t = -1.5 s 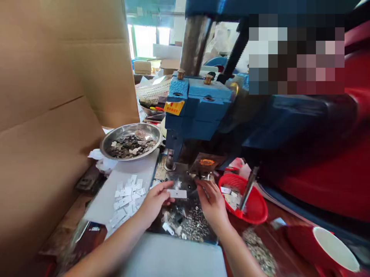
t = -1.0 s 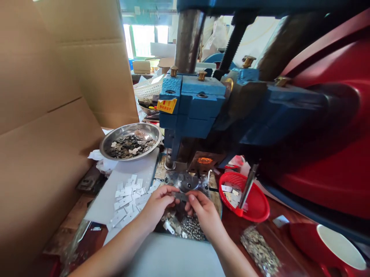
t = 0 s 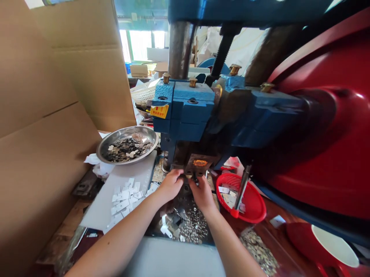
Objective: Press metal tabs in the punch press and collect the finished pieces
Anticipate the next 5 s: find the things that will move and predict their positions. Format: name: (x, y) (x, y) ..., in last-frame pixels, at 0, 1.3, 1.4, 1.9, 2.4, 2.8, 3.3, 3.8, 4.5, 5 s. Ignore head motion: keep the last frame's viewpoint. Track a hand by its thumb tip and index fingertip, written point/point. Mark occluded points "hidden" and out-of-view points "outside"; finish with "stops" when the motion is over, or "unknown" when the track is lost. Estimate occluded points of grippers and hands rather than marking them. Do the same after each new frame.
small dark metal tab: hidden hidden hidden hidden (181, 198) (177, 185) (181, 178) (180, 179) (184, 177) hidden
left hand: (182, 177)/(188, 174) (178, 206)/(184, 203) (178, 204)/(183, 203) (178, 205)/(184, 204) (176, 197)/(179, 197) (173, 186)/(177, 185) (175, 179)/(178, 178) (175, 179)/(178, 178) (180, 177)/(183, 176) (179, 177)/(183, 175)
right hand: (190, 178)/(189, 174) (203, 199)/(200, 192) (203, 200)/(200, 196) (205, 199)/(202, 194) (198, 182)/(195, 182) (187, 186)/(184, 181) (195, 193)/(191, 189) (188, 182)/(185, 182) (189, 189)/(187, 181) (187, 189)/(186, 181)

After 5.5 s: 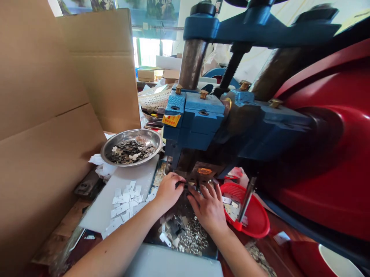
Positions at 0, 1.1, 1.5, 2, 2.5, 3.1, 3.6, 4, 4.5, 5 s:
white rectangular metal plate: hidden hidden hidden (148, 212) (168, 214) (173, 206) (165, 205) (173, 208) (185, 184) (186, 186)
left hand: (181, 183)/(185, 182) (159, 187)/(163, 185) (141, 222)/(145, 216) (159, 210)/(158, 212) (169, 207)/(170, 205) (165, 191)/(174, 193) (167, 190)/(175, 198) (170, 191)/(182, 195) (184, 185)/(186, 182) (185, 185)/(193, 181)
right hand: (189, 196)/(188, 188) (241, 222)/(233, 205) (196, 191)/(197, 187) (221, 216)/(219, 213) (199, 217)/(196, 219) (192, 191)/(188, 188) (186, 207)/(183, 202) (177, 211)/(176, 211) (193, 187)/(192, 185) (192, 186)/(189, 180)

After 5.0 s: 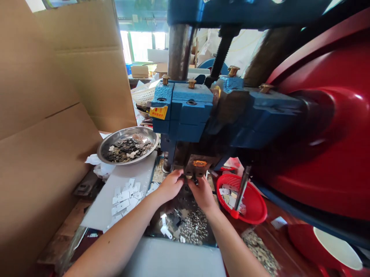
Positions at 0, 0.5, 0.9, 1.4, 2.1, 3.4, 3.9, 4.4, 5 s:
white rectangular metal plate: (153, 189) (153, 189) (153, 189) (153, 189) (153, 189) (153, 190) (155, 189) (165, 194) (175, 196)
small dark metal tab: hidden hidden (187, 216) (181, 196) (185, 178) hidden hidden hidden hidden
left hand: (183, 179)/(191, 174) (187, 212)/(186, 206) (185, 217)/(185, 215) (176, 196)/(180, 193) (181, 176)/(182, 176) (150, 196)/(152, 187) (151, 190)/(150, 191) (158, 190)/(159, 187) (166, 193)/(168, 188)
right hand: (190, 179)/(187, 174) (210, 194)/(207, 191) (207, 202)/(203, 196) (192, 182)/(191, 183) (191, 190)/(188, 181) (235, 208)/(221, 187) (215, 182)/(214, 184) (195, 205)/(193, 207) (188, 183)/(186, 180)

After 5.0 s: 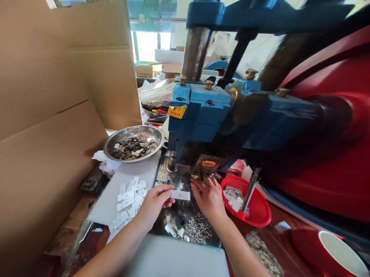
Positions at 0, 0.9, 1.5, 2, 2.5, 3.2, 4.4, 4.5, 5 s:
white rectangular metal plate: (180, 195) (190, 183) (190, 182) (190, 181) (190, 181) (190, 181) hidden hidden hidden
small dark metal tab: hidden hidden hidden hidden hidden hidden (183, 185) (184, 184) (190, 178)
left hand: (172, 191)/(173, 187) (188, 184)/(190, 183) (184, 178)/(185, 170) (191, 211)/(192, 207) (189, 213)/(192, 212) (191, 211)/(197, 211) (180, 187)/(181, 183) (180, 185)/(181, 182) (186, 178)/(187, 177)
right hand: (193, 183)/(191, 180) (196, 186)/(196, 184) (202, 182)/(202, 177) (215, 200)/(211, 198) (208, 199)/(206, 191) (209, 203)/(209, 194) (193, 179)/(192, 182) (192, 182)/(190, 181) (197, 187)/(196, 179)

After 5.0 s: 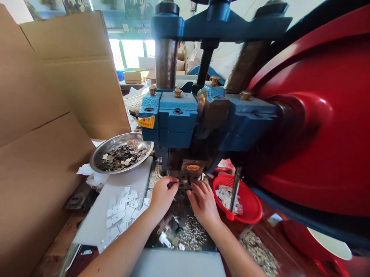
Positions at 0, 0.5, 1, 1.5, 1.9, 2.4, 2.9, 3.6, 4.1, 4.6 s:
left hand: (177, 182)/(178, 181) (175, 183)/(179, 179) (176, 183)/(180, 180) (175, 183)/(181, 178) (176, 183)/(180, 179) (177, 181)/(180, 176) (174, 189)/(173, 178) (172, 185)/(171, 176) (152, 187)/(152, 181) (145, 184)/(145, 178)
right hand: (188, 191)/(186, 183) (183, 192)/(182, 186) (184, 193)/(183, 185) (184, 191)/(183, 186) (185, 195)/(182, 187) (189, 190)/(186, 187) (238, 213)/(226, 203) (238, 214)/(221, 207) (245, 218)/(219, 196) (222, 201)/(213, 195)

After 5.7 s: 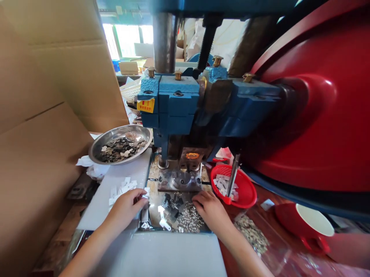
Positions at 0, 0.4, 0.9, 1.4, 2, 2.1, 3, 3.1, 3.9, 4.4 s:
white rectangular metal plate: (143, 195) (156, 206) (156, 202) (164, 197) (169, 202) (169, 199) hidden hidden (181, 175) (181, 175)
left hand: (146, 198)/(147, 194) (154, 196)/(157, 190) (155, 200)/(158, 193) (157, 189)/(166, 188) (164, 187)/(174, 190) (165, 186)/(174, 190) (179, 174)/(184, 165) (180, 174)/(185, 165) (180, 205)/(181, 202) (180, 205)/(182, 202)
right hand: (194, 199)/(191, 203) (196, 197)/(192, 201) (194, 196)/(192, 198) (184, 174)/(182, 175) (179, 196)/(171, 191) (181, 198)/(175, 196) (186, 171)/(185, 166) (186, 171)/(184, 166) (204, 189)/(201, 187) (198, 183)/(195, 183)

